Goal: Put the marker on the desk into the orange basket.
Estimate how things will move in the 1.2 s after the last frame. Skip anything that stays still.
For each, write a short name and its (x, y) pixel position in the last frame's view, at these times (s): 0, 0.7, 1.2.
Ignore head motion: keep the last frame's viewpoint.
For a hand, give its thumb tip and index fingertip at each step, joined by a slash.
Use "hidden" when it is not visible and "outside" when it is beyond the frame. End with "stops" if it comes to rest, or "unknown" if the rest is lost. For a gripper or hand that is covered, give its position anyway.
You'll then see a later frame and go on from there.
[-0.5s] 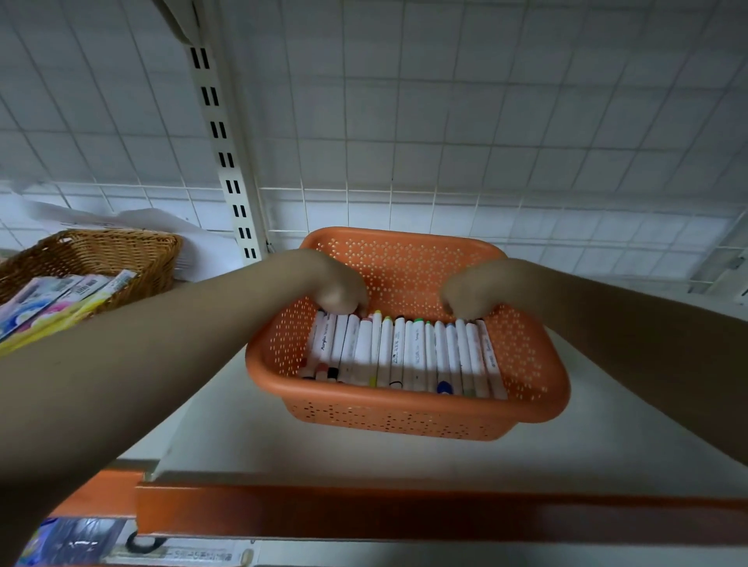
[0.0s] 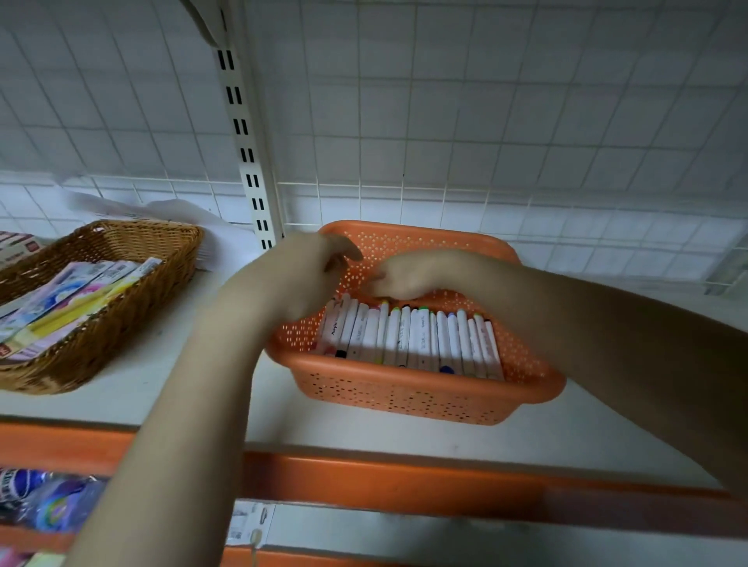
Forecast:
brown wicker basket with colorful packets: (88, 298) (88, 298) (144, 307)
left hand: (334, 255)/(365, 248) outside/(21, 307) outside/(4, 346)
right hand: (352, 294)/(374, 311) (99, 264)/(133, 277) (138, 296)/(179, 288)

